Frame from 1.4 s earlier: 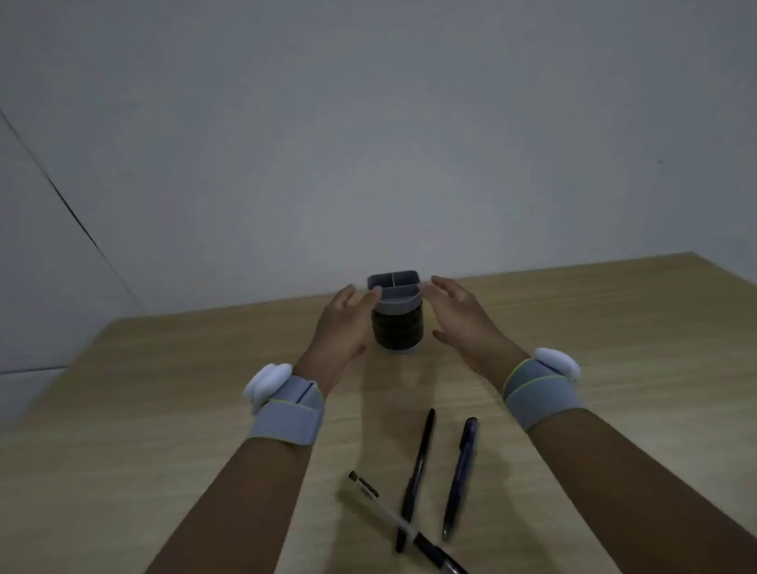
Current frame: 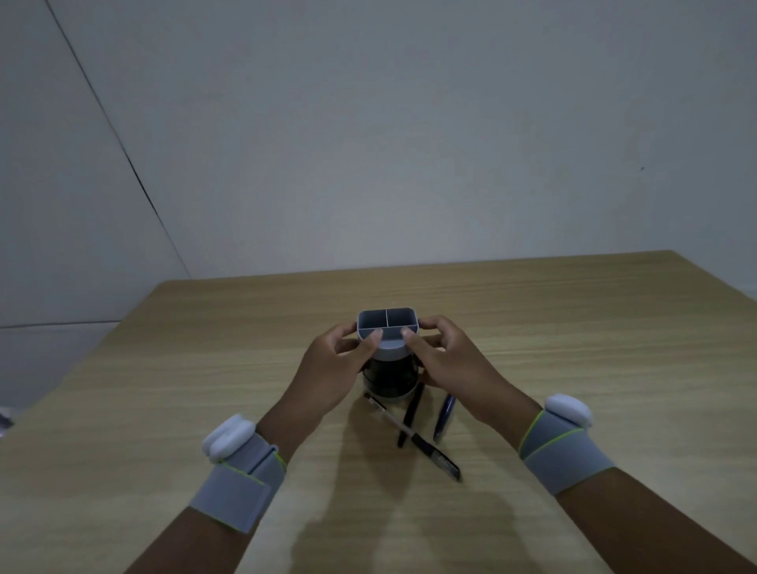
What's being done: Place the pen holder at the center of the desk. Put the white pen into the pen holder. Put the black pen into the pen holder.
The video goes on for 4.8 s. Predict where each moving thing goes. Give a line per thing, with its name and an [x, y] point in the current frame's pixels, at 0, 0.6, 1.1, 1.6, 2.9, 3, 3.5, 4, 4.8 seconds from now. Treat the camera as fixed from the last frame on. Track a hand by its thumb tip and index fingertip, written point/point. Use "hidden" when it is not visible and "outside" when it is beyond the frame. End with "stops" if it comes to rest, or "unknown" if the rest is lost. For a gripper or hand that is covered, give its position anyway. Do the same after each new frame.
white pen with black grip: [413, 437] [419, 443] [393, 367] [360, 273] [393, 322] stops
black pen: [412, 412] [412, 412] [412, 412] [412, 412] [412, 412] [412, 412] [424, 403] [413, 371] [358, 315]
left hand: [378, 330]/[367, 318] [445, 454]/[458, 432] [434, 413]/[456, 403] [328, 246]/[331, 236] [364, 334]/[355, 318] [370, 365]/[365, 362] [407, 418]/[397, 415] [379, 331]/[379, 332] [338, 290]/[337, 289]
right hand: [405, 328]/[410, 323] [439, 346]/[434, 332] [478, 353]/[460, 347] [473, 378]/[456, 367] [466, 386]/[450, 379] [464, 388]/[449, 380] [468, 396]/[453, 387] [471, 401]/[463, 395] [438, 405]/[431, 401]

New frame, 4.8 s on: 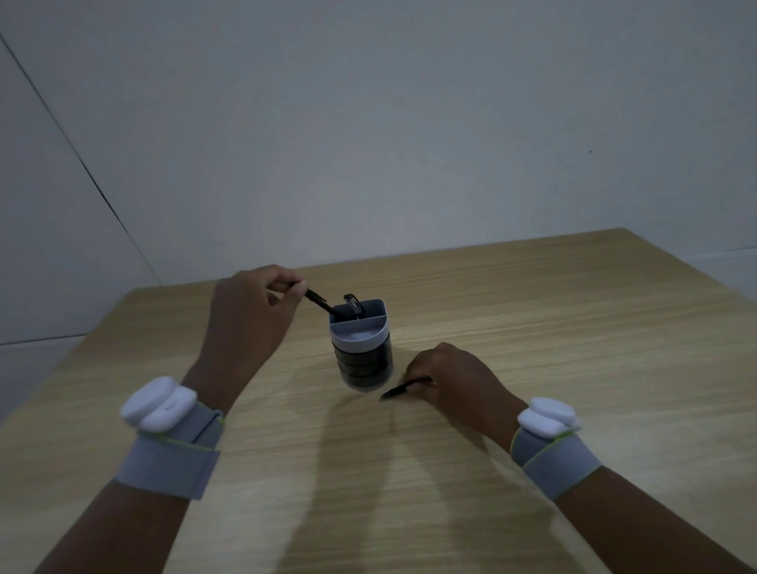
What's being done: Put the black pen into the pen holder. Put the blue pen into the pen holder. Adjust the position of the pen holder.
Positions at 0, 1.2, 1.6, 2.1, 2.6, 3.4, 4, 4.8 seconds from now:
gray and black pen holder: [361, 344] [361, 344] [361, 344] [361, 344] [364, 342] [379, 332] [372, 282] [371, 281]
blue pen: [414, 383] [380, 266] [373, 284] [375, 290] stops
left hand: [303, 281]/[302, 280] [304, 316]/[307, 305] [302, 345]/[312, 314] [351, 330]/[334, 303] [364, 337]/[347, 312] [380, 330]/[358, 305] [374, 270]/[363, 256] [371, 273]/[355, 260]
right hand: [408, 384]/[402, 381] [393, 257]/[399, 256] [379, 288]/[386, 286] [375, 300]/[387, 292] [377, 321]/[387, 308] [395, 312]/[399, 299] [385, 261]/[392, 256] [383, 261]/[391, 256]

